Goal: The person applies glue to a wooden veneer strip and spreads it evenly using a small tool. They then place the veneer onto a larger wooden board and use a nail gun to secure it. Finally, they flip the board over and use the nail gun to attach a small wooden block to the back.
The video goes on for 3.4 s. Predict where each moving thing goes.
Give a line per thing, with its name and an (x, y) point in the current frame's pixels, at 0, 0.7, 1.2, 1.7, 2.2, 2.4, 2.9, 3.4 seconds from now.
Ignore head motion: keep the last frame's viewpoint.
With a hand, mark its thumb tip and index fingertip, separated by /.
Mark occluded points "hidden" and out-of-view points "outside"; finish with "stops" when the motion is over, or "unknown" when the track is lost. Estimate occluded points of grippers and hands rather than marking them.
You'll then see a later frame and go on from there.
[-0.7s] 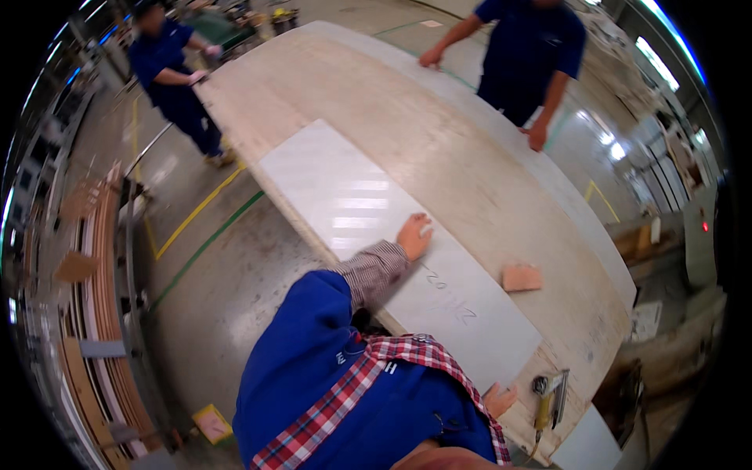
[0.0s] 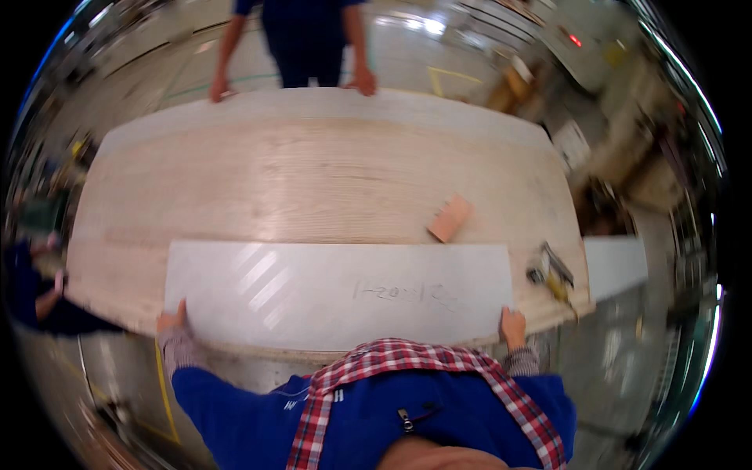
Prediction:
long white and wood-grain panels: (341, 294) (412, 299) (402, 251) (411, 228) (547, 340) (569, 379) (583, 349) (623, 301)
left hand: (185, 303)/(164, 315) (140, 246)/(129, 271) (305, 251)/(280, 238) (267, 234)/(240, 220) (469, 368)/(449, 367) (548, 358)/(542, 350) (603, 327)/(590, 310) (631, 278)/(620, 268)
right hand: (506, 307)/(512, 315) (575, 253)/(580, 275) (528, 215)/(543, 220) (399, 259)/(424, 239) (570, 375)/(586, 358) (595, 374)/(603, 370) (603, 347)/(598, 359) (639, 309)/(640, 311)

